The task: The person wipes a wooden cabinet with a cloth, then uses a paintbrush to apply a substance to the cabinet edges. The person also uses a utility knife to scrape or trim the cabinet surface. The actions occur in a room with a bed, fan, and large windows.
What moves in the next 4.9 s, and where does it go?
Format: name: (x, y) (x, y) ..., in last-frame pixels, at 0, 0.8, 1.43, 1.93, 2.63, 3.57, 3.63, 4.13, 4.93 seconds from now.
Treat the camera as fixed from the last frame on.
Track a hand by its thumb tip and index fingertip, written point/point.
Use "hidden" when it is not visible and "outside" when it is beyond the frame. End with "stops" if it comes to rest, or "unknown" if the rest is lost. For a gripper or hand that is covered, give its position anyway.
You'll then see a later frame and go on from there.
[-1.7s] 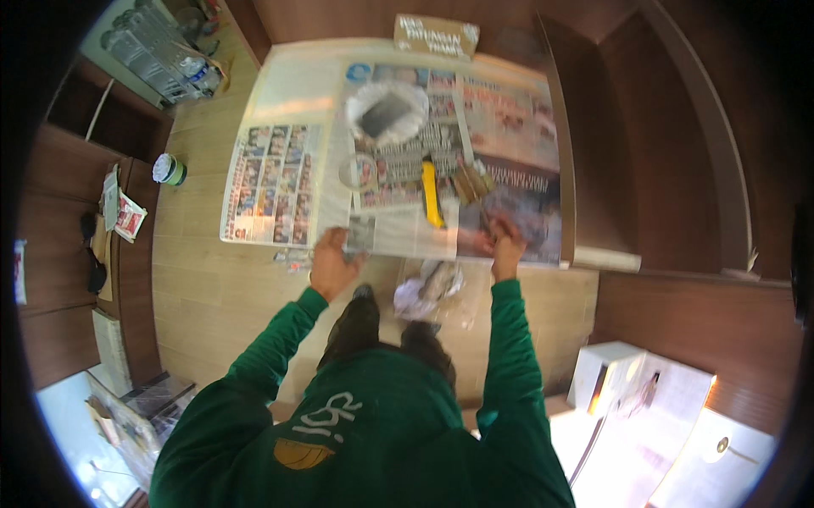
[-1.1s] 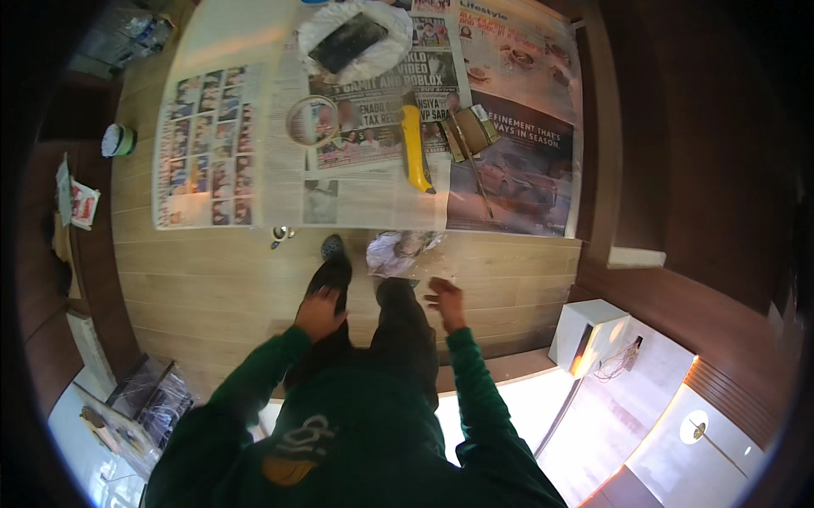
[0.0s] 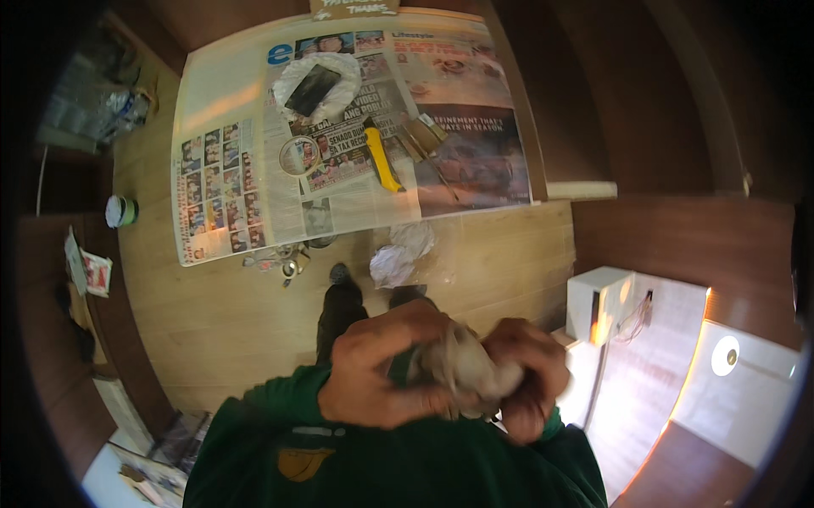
stained beige cloth: (466, 371) (510, 306) (532, 300) (545, 195) (461, 180) (457, 268) (456, 257) (471, 204) (481, 202)
left hand: (458, 390)/(452, 330) (508, 269)/(498, 247) (538, 313)/(532, 296) (264, 307)/(257, 316) (256, 312)/(248, 318) (462, 250)/(453, 254) (452, 249)/(441, 253) (256, 325)/(253, 335) (271, 322)/(264, 326)
right hand: (481, 406)/(489, 348) (552, 322)/(545, 307) (575, 294)/(564, 278) (580, 202)/(581, 196) (474, 209)/(487, 193) (521, 245)/(510, 230) (519, 235)/(509, 222) (510, 194)/(512, 194) (516, 194)/(521, 194)

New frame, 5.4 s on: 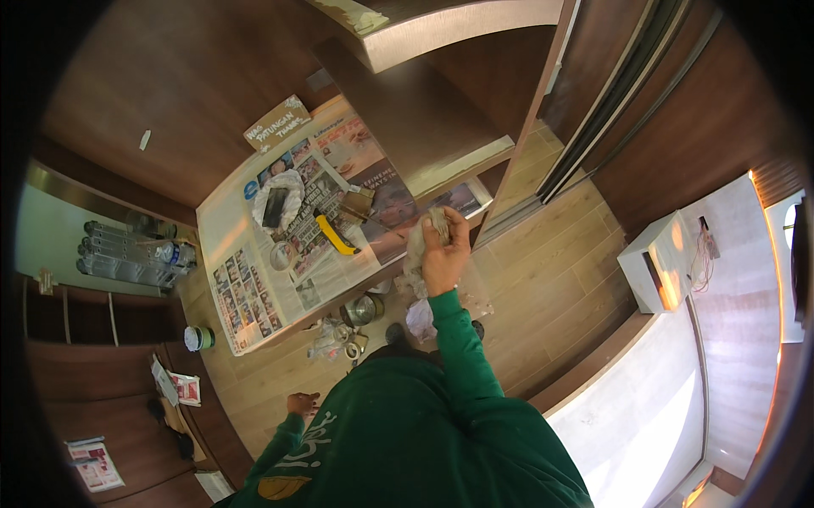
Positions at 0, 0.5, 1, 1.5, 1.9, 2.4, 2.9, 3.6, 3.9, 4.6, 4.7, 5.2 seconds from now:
stained beige cloth: (421, 241) (413, 234) (417, 252) (424, 221) (424, 217) (420, 225) (433, 208) (500, 164) (435, 255) (470, 214) (465, 218) (448, 261)
left hand: (318, 394)/(313, 399) (319, 394)/(314, 399) (321, 391)/(316, 396) (319, 387)/(315, 392) (318, 388)/(312, 394) (316, 390)/(311, 396) (314, 384)/(311, 389) (314, 378)/(312, 385) (327, 373)/(322, 377) (358, 403)/(353, 406) (360, 402)/(359, 407) (381, 392)/(382, 398)
right hand: (431, 221)/(436, 216) (424, 209)/(429, 205) (428, 226)/(434, 224) (438, 193)/(447, 195) (430, 201)/(440, 199) (430, 209)/(436, 206) (445, 187)/(455, 190) (502, 154)/(510, 161) (438, 230)/(444, 222) (469, 191)/(479, 167) (462, 202)/(472, 172) (439, 252)/(434, 239)

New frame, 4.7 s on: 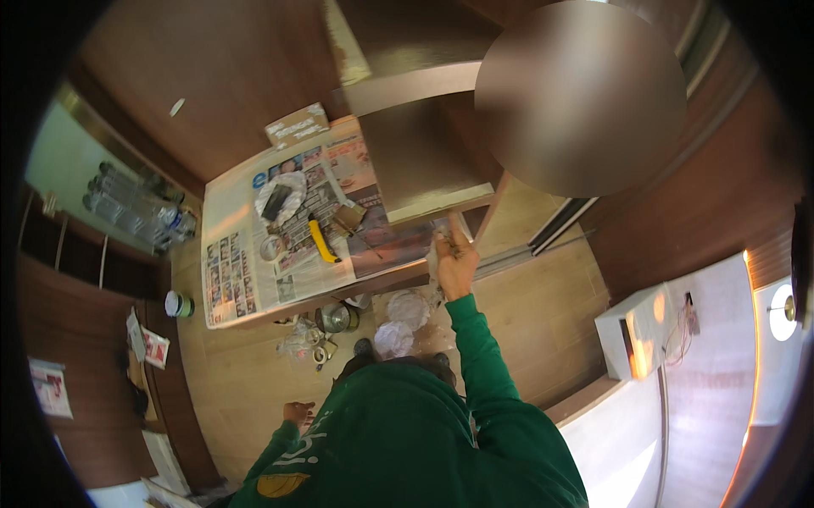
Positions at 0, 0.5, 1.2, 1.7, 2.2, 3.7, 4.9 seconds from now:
stained beige cloth: (438, 251) (427, 281) (497, 319) (494, 337) (433, 330) stops
left hand: (312, 401)/(310, 406) (334, 397)/(334, 403) (372, 182)/(380, 186) (398, 194)/(396, 193) (392, 188)/(388, 169) (364, 79)/(361, 71) (272, 253)/(269, 245)
right hand: (439, 236)/(454, 211) (410, 278)/(409, 266) (469, 299)/(470, 290) (469, 314)/(471, 310) (431, 305)/(440, 295) (393, 178)/(405, 155) (339, 251)/(342, 241)

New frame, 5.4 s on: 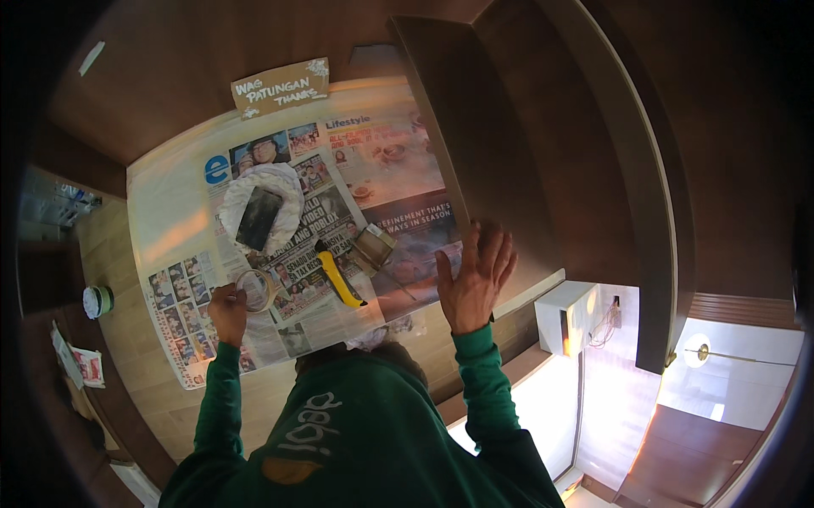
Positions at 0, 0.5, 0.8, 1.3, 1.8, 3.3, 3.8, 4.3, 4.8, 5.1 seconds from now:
roll of masking tape: (254, 291) (293, 287) (289, 286) (277, 293) stops
left hand: (240, 292)/(235, 284) (278, 283)/(274, 276) (277, 283)/(273, 277) (263, 289)/(254, 282) (451, 224)/(449, 225) (402, 119)/(423, 82) (382, 51)/(387, 28) (449, 64)/(443, 44) (498, 151)/(512, 124) (490, 82)/(481, 54)
right hand: (445, 256)/(477, 223) (464, 238)/(474, 212) (482, 230)/(478, 220) (484, 230)/(478, 227) (538, 278)/(535, 274) (524, 362)/(519, 363) (501, 376)/(500, 374) (495, 371)/(492, 371) (486, 387)/(487, 387) (499, 387)/(492, 389)

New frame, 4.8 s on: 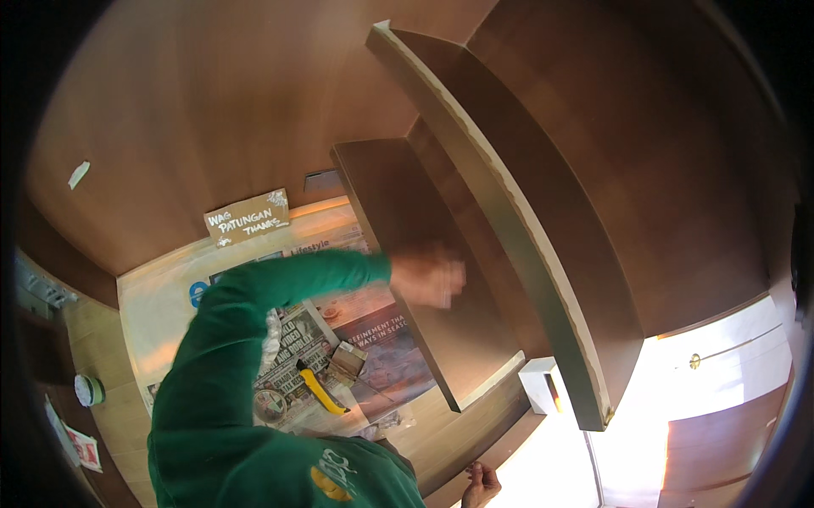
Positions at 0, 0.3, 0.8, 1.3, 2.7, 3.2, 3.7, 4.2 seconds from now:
yellow utility knife: (318, 389) (318, 389) (318, 389) (318, 389) (318, 389) (318, 389) (313, 391) (356, 297)
left hand: (443, 260)/(454, 230) (428, 195)/(417, 167) (424, 247)/(419, 212) (416, 159)/(412, 161) (320, 455)/(312, 454) (303, 395)/(298, 397) (314, 378)/(306, 379) (355, 298)/(350, 287)
right hand: (475, 464)/(476, 463) (486, 461)/(480, 464) (483, 463)/(478, 465) (473, 473)/(474, 473) (402, 421)/(400, 417) (414, 429)/(412, 427) (388, 426)/(387, 421) (344, 342)/(359, 313)

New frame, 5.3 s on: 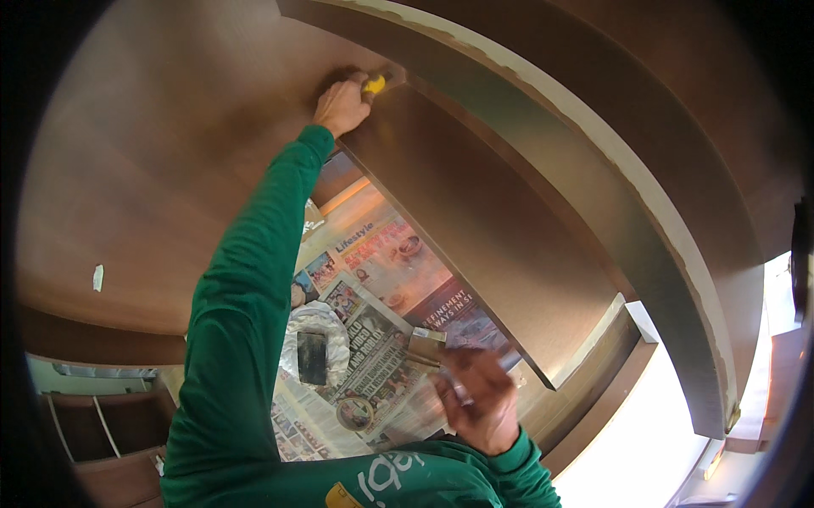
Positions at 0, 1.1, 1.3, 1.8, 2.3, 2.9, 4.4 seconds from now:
yellow utility knife: (371, 86) (381, 81) (380, 80) (380, 81) (380, 86) (380, 88) (354, 337)
left hand: (367, 95)/(363, 80) (371, 100)/(372, 80) (371, 99)/(373, 77) (370, 96)/(372, 77) (368, 100)/(373, 79) (375, 101)/(375, 84) (368, 349)/(348, 330)
right hand: (443, 380)/(445, 356) (473, 431)/(476, 419) (476, 430)/(478, 419) (481, 432)/(483, 421) (484, 431)/(486, 422) (488, 433)/(489, 425) (469, 404)/(470, 394)

